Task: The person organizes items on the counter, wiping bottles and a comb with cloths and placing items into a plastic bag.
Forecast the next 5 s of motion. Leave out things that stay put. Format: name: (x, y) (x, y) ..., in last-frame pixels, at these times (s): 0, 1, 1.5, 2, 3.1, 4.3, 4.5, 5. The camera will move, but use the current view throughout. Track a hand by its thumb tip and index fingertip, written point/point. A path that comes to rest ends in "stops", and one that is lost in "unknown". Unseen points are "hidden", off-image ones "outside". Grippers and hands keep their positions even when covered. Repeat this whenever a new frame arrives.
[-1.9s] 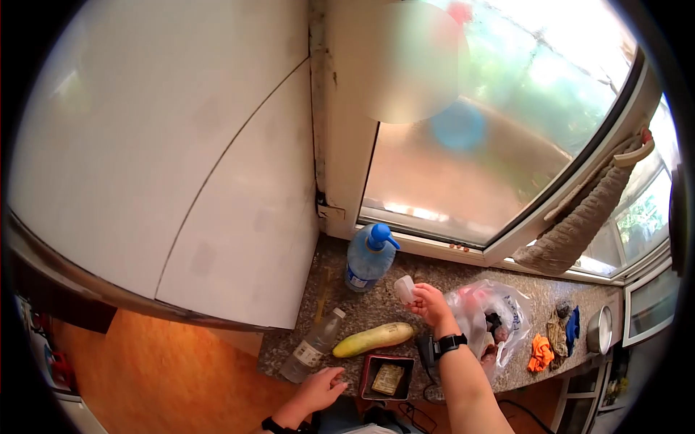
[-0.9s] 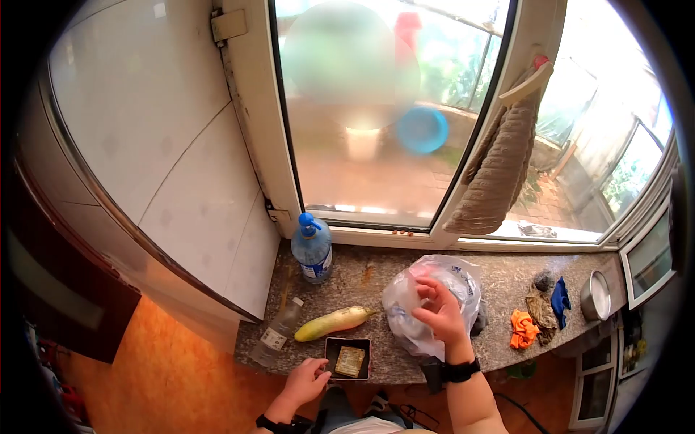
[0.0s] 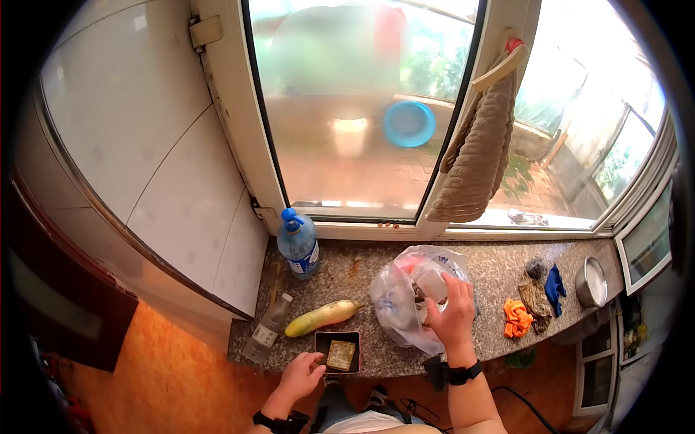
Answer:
clear plastic bottle with white cap: (267, 329) (267, 323) (255, 340) (248, 345) (437, 300) (425, 302) stops
yellow comb: (275, 290) (275, 290) (276, 295) (275, 308) hidden (400, 314) (407, 328) (407, 328)
translucent plastic bag: (418, 296) (418, 296) (418, 296) (418, 296) (417, 293) (419, 317) (414, 319) (412, 322)
left hand: (324, 365)/(321, 353) (258, 339)/(246, 323) (252, 361)/(237, 338) (237, 358)/(240, 343) (429, 300)/(434, 297) (397, 321)/(393, 320) (384, 321)/(386, 313) (388, 341)/(392, 323)
right hand: (430, 300)/(442, 275) (308, 296)/(301, 287) (276, 292)/(269, 289) (274, 296)/(270, 295) (447, 329)/(453, 316) (475, 313)/(476, 311) (466, 319)/(466, 318) (430, 327)/(441, 298)

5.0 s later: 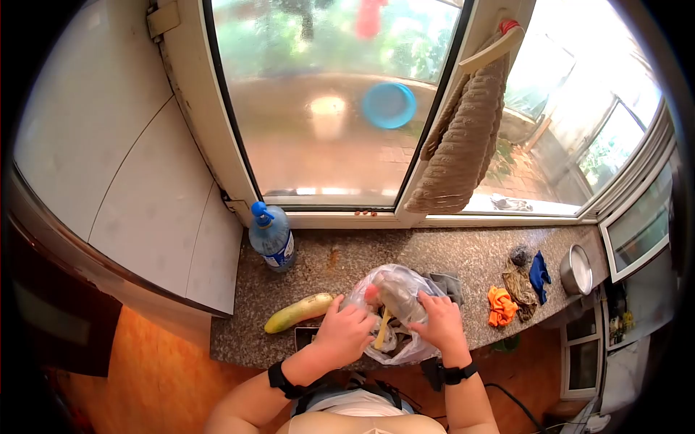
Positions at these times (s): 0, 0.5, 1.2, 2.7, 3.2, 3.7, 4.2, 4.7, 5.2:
clear plastic bottle with white cap: (402, 299) (443, 296) (425, 332) (489, 397) outside outside outside outside outside
brown patterned cloth: (520, 292) (520, 292) (520, 292) (488, 423) outside outside outside outside outside
left hand: (368, 339)/(372, 321) (363, 346)/(359, 321) (428, 378)/(411, 333) (459, 423)/(460, 391) outside outside outside outside outside
right hand: (412, 322)/(422, 292) (431, 320)/(447, 287) (505, 308)/(512, 295) (478, 433)/(490, 418) outside outside outside outside outside

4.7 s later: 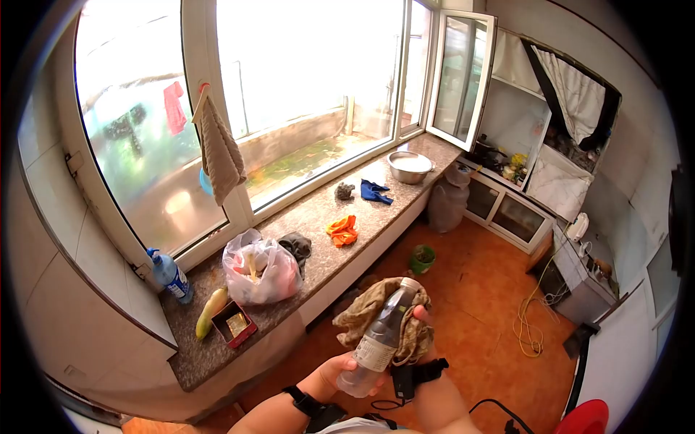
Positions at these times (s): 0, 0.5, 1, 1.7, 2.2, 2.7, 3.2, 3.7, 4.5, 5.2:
clear plastic bottle with white cap: (378, 340) (375, 325) (371, 309) (355, 346) (359, 322) (354, 328) (364, 312) (363, 311) (356, 318) (324, 339)
brown patterned cloth: (391, 318) (397, 324) (368, 334) (383, 313) (378, 321) (374, 336) (371, 333) (379, 330) (384, 335) (362, 346)
left hand: (352, 361)/(389, 361) (371, 364)/(365, 335) (356, 347)/(342, 328) (349, 366)/(362, 349) (347, 347)/(337, 331) (333, 345)/(364, 347) (362, 362)/(346, 325) (350, 346)/(348, 326) (356, 367)/(353, 333) (328, 319)/(325, 307)
right hand: (413, 304)/(393, 293) (394, 300)/(390, 292) (361, 310)/(370, 304) (381, 293)/(380, 291) (380, 296)/(379, 294) (373, 313)/(357, 308) (365, 310)/(361, 302) (365, 311)/(366, 300) (376, 302)/(353, 305) (353, 317)/(339, 320)

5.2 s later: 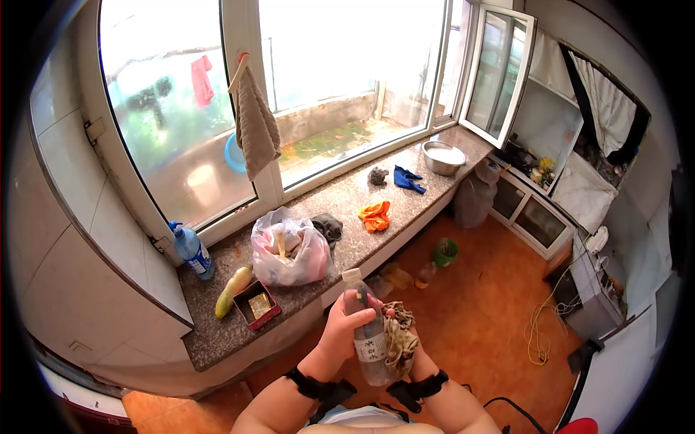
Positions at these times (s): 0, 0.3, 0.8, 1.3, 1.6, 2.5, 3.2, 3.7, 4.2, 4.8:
clear plastic bottle with white cap: (367, 331) (362, 316) (394, 329) (384, 311) (374, 337) (363, 340) (358, 345) (361, 345) (363, 345) (353, 345)
brown patterned cloth: (399, 339) (387, 356) (402, 348) (411, 330) (424, 318) (413, 344) (410, 344) (406, 345) (402, 347) (397, 346)
left hand: (374, 310)/(370, 297) (366, 294)/(363, 283) (411, 331)/(396, 297) (403, 324)/(383, 292) (389, 344)/(386, 318) (381, 344)/(383, 322) (374, 352)/(377, 330) stops
right hand: (392, 309)/(377, 311) (392, 345)/(372, 335) (405, 318)/(386, 313) (410, 310)/(406, 308) (408, 326)/(407, 311) (421, 322)/(405, 321) (408, 338)/(400, 326) (409, 323)/(405, 320) (405, 326)/(401, 320) (398, 336)/(397, 322)

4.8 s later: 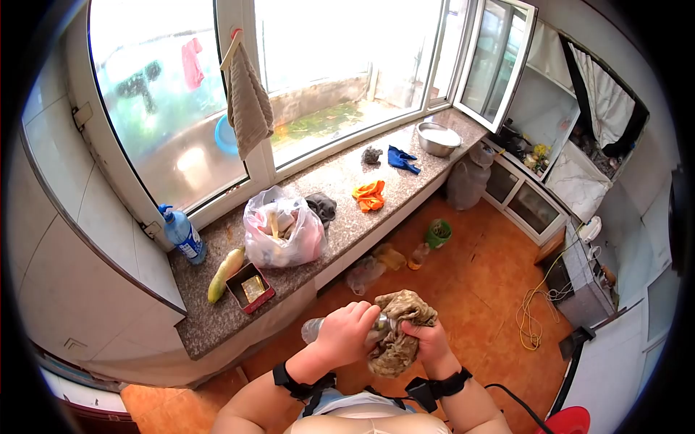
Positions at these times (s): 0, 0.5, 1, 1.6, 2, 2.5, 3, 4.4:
clear plastic bottle with white cap: (353, 328) (361, 340) (380, 336) (383, 302) (382, 329) (379, 308) (379, 338) (375, 297)
brown patterned cloth: (400, 329) (397, 320) (411, 300) (392, 318) (385, 308) (390, 315) (380, 317) (389, 301)
left hand: (373, 335)/(378, 309) (383, 335)/(376, 304) (380, 361)/(388, 337) (375, 338)/(364, 319) (372, 358)/(393, 340) (361, 331)/(349, 317) (368, 370)/(390, 348) (366, 321)/(354, 307)
right hand: (401, 318)/(398, 303) (390, 317)/(390, 297) (407, 285)/(405, 276) (386, 287)/(387, 278) (408, 286)/(387, 275) (391, 280)/(394, 277) (397, 294)/(380, 284) (388, 274)/(389, 271)

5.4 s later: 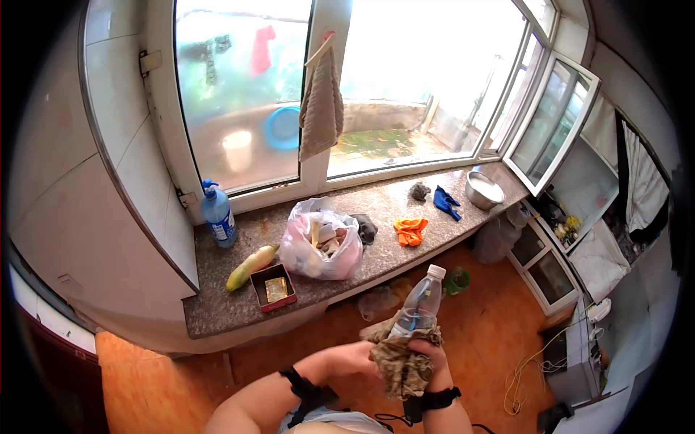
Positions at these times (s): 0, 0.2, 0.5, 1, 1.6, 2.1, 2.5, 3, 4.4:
clear plastic bottle with white cap: (416, 315) (385, 319) (358, 327) (352, 323) (368, 335) (287, 215) (323, 237) (313, 264) (338, 227)
translucent plastic bag: (321, 241) (321, 241) (321, 241) (321, 241) (321, 241) (321, 241) (325, 243) (321, 253) (343, 221)
brown patterned cloth: (403, 356) (418, 335) (385, 347) (380, 376) (397, 326) (391, 323) (398, 290) (396, 269) (422, 263)
left hand: (380, 366)/(395, 352) (378, 336)/(380, 314) (372, 318)/(368, 307) (344, 299)/(349, 289) (395, 357)/(394, 344) (278, 204)/(274, 196) (331, 215)/(327, 216) (314, 239)/(308, 238) (387, 264)/(386, 259)
right hand: (408, 343)/(399, 329) (378, 347)/(388, 321) (355, 357)/(362, 324) (393, 356)/(366, 337) (389, 317)/(380, 324) (394, 302)/(395, 302) (399, 273)/(400, 273) (393, 255)/(393, 256) (425, 267)/(422, 256)

